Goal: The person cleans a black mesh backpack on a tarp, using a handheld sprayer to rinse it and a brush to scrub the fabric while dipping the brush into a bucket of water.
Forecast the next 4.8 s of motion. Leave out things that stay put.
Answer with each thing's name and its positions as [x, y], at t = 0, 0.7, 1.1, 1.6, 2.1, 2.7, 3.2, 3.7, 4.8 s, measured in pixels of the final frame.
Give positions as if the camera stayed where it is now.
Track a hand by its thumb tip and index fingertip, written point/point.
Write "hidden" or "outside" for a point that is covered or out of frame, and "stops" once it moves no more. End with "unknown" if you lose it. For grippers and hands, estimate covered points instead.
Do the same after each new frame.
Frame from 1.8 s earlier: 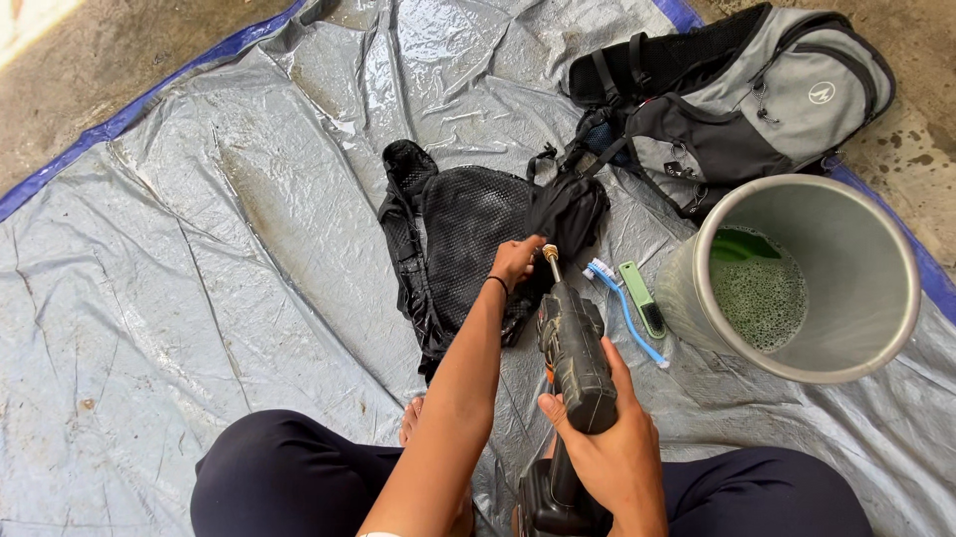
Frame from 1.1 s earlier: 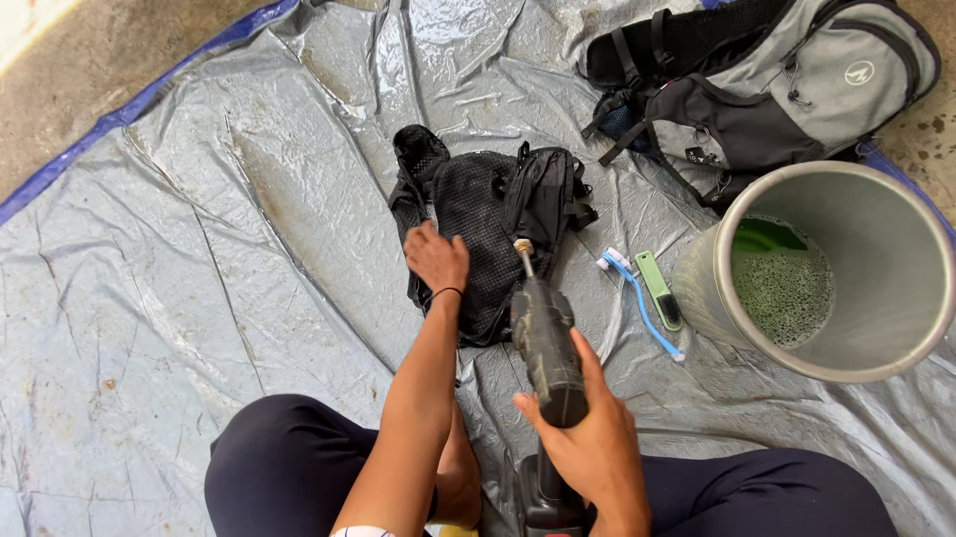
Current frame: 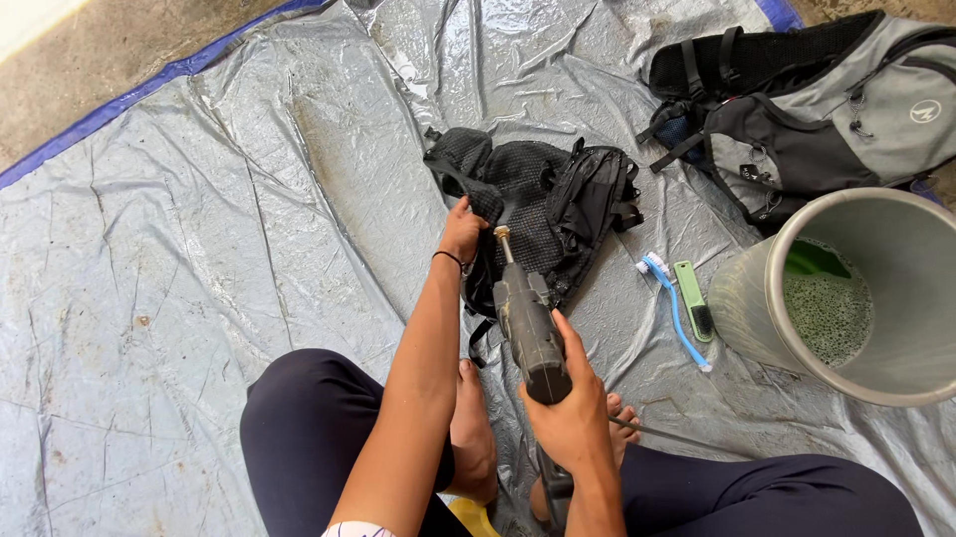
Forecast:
black mesh backpack: [535, 212] [527, 220] [523, 220] [533, 221] [530, 223] [529, 223] [530, 228] [530, 228] [518, 223]
cordless water spray gun: [536, 346] [536, 366] [530, 375] [541, 375] [537, 376] [536, 377] [501, 358] [507, 350] [531, 344]
left hand: [494, 229]/[492, 194] [421, 260]/[412, 250] [414, 287]/[407, 284] [414, 272]/[446, 258] [414, 269]/[449, 259] [448, 289]/[429, 276] [451, 293]/[450, 291] stops
right hand: [527, 390]/[553, 319] [528, 409]/[551, 336] [524, 419]/[539, 342] [536, 421]/[552, 342] [532, 422]/[547, 346] [528, 420]/[546, 347] [489, 398]/[515, 332] [491, 386]/[525, 323] [501, 379]/[555, 330]

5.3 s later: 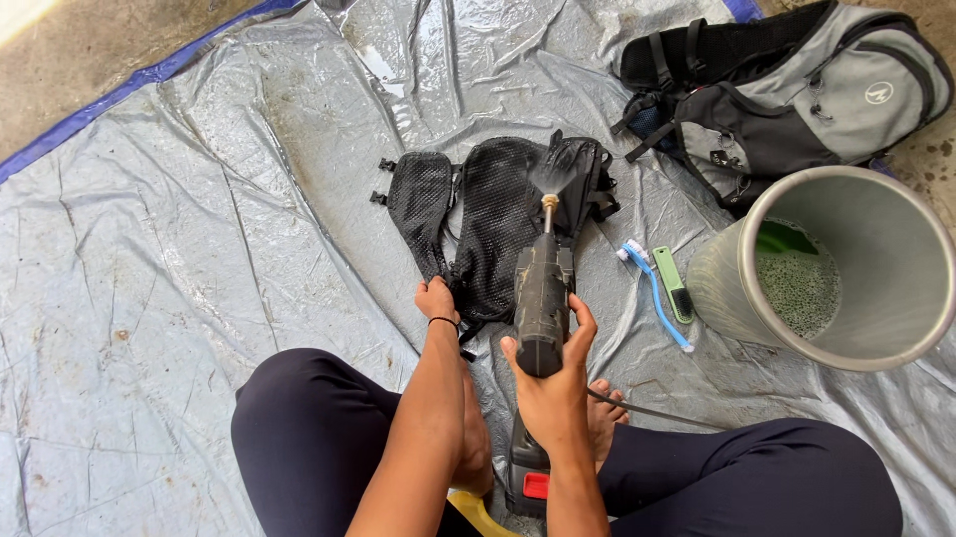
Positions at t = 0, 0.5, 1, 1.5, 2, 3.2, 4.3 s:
cordless water spray gun: [541, 319] [561, 317] [578, 321] [573, 325] [554, 328] [577, 330] [662, 351]
left hand: [440, 284]/[433, 286] [439, 284]/[432, 287] [442, 280]/[437, 277] [529, 272]/[512, 265] [550, 265]/[558, 260] [564, 286]/[557, 300] [554, 312]/[545, 305]
right hand: [507, 350]/[567, 308] [530, 342]/[585, 306] [546, 334]/[607, 317] [542, 345]/[594, 324] [527, 348]/[572, 321] [541, 358]/[599, 318] [652, 345]/[652, 348]

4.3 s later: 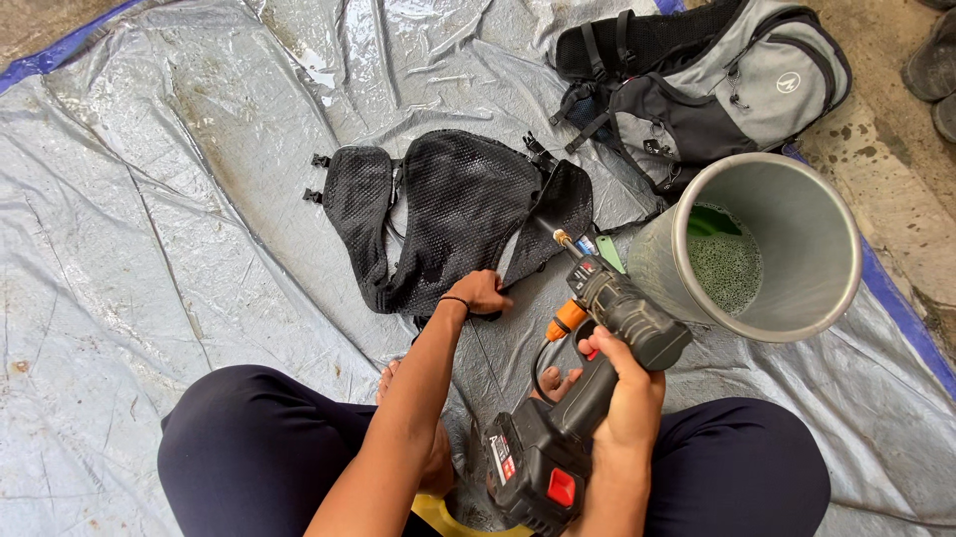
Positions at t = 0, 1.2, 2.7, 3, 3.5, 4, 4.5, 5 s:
cordless water spray gun: [609, 343] [570, 352] [551, 366] [550, 365] [548, 363] [557, 353] [582, 348] [592, 341]
left hand: [507, 308]/[497, 301] [557, 357]/[516, 315] [510, 301]/[519, 305] [530, 314]/[527, 330] [500, 312]/[520, 313] [523, 322]/[523, 317] [522, 323]/[527, 297] [522, 321]/[528, 296]
right hand: [600, 339]/[600, 341] [604, 333]/[580, 338] [580, 335]/[551, 340] [577, 337]/[554, 339] [572, 334]/[544, 335] [565, 349]/[558, 339] [584, 347]/[577, 349] [579, 339]/[573, 351]

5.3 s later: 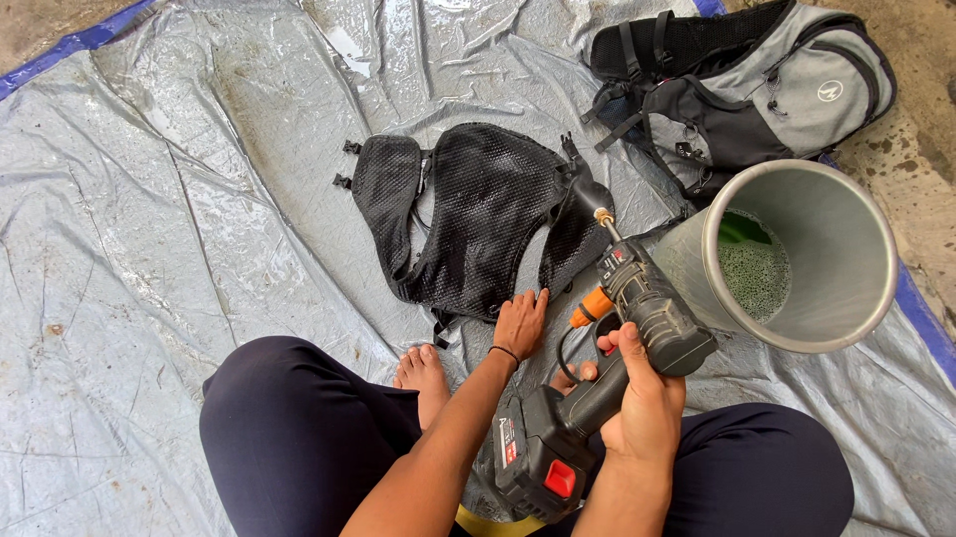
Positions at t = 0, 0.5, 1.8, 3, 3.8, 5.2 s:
black mesh backpack: [482, 213] [481, 212] [482, 213] [539, 140] [460, 215] [441, 213]
cordless water spray gun: [639, 331] [626, 329] [566, 331] [663, 334] [628, 328] [571, 333]
left hand: [543, 310]/[551, 288] [546, 312]/[550, 284] [533, 312]/[523, 301] [608, 73]/[594, 52] [336, 169]/[322, 159] [525, 355]/[511, 354]
right hand: [630, 332]/[617, 348] [618, 329]/[606, 343] [550, 356]/[551, 340] [662, 346]/[638, 357] [622, 333]/[607, 343] [555, 348]/[578, 316]

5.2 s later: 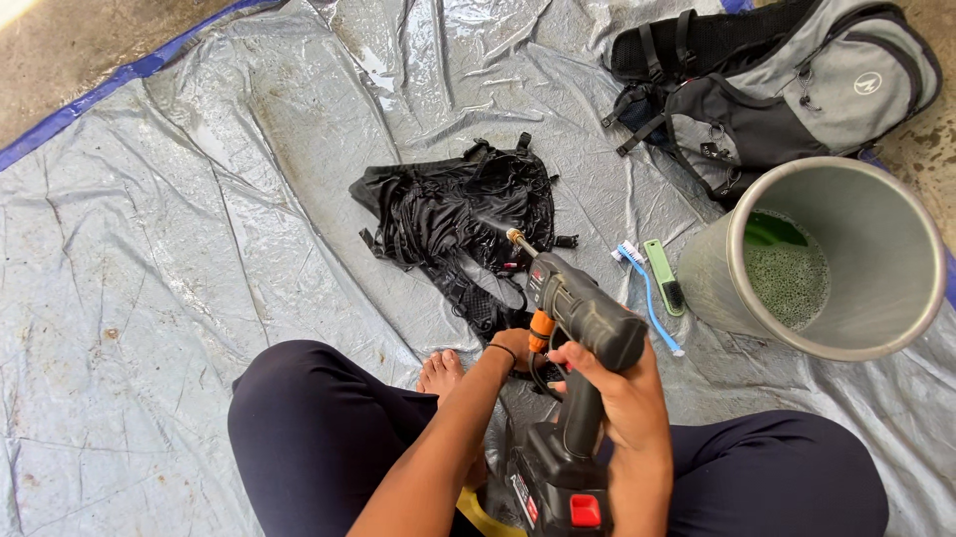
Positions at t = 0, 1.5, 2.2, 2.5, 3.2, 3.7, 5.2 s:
black mesh backpack: [460, 221] [478, 279] [481, 280] [483, 264] [468, 249] [478, 261] [488, 271]
cordless water spray gun: [583, 337] [577, 325] [582, 323] [584, 327] [593, 331] [558, 324] [574, 329]
left hand: [545, 361]/[530, 359] [468, 239]/[465, 240] [475, 245]/[466, 246] [489, 177]/[486, 169] [532, 258]/[504, 211] [494, 258]/[502, 248] [456, 286]/[409, 264]
right hand: [566, 352]/[590, 321] [560, 343]/[593, 314] [560, 345]/[597, 307] [563, 346]/[601, 309] [569, 349]/[611, 309] [535, 355]/[578, 303] [549, 362]/[592, 315]

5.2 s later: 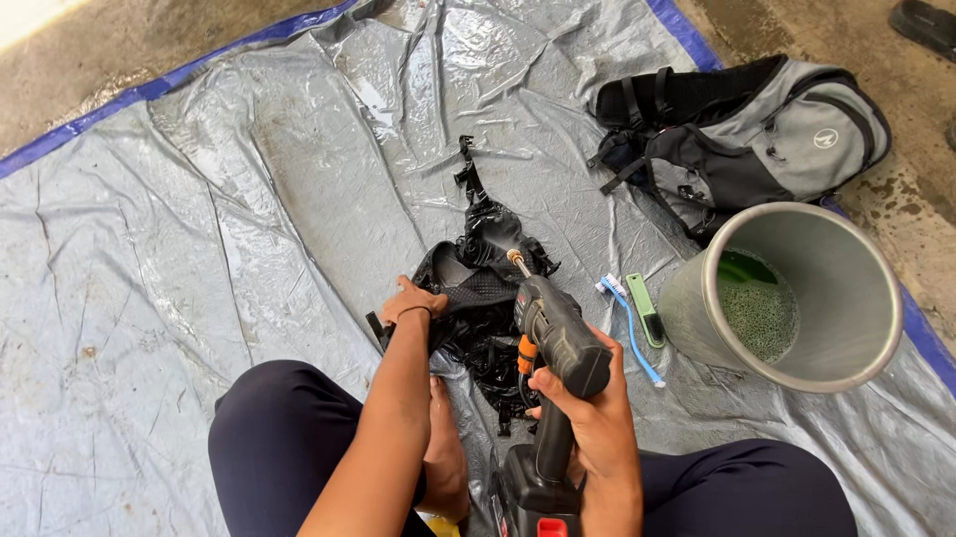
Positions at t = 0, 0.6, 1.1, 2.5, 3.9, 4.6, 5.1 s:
black mesh backpack: [478, 298] [507, 197] [562, 142] [526, 169] [548, 159] [551, 161] [477, 139]
cordless water spray gun: [562, 354] [591, 355] [614, 369] [682, 396] [619, 379] [554, 316] [557, 242]
left hand: [446, 312]/[400, 289] [501, 167]/[492, 150] [604, 51]/[577, 59] [531, 81]/[520, 71] [582, 44]/[569, 36] [574, 45]/[571, 34] [556, 41]/[554, 37]
right hand: [537, 384]/[578, 341] [568, 387]/[607, 342] [593, 409]/[633, 351] [748, 441]/[673, 474] [580, 458]/[657, 366] [523, 337]/[584, 281] [528, 220]/[555, 168]

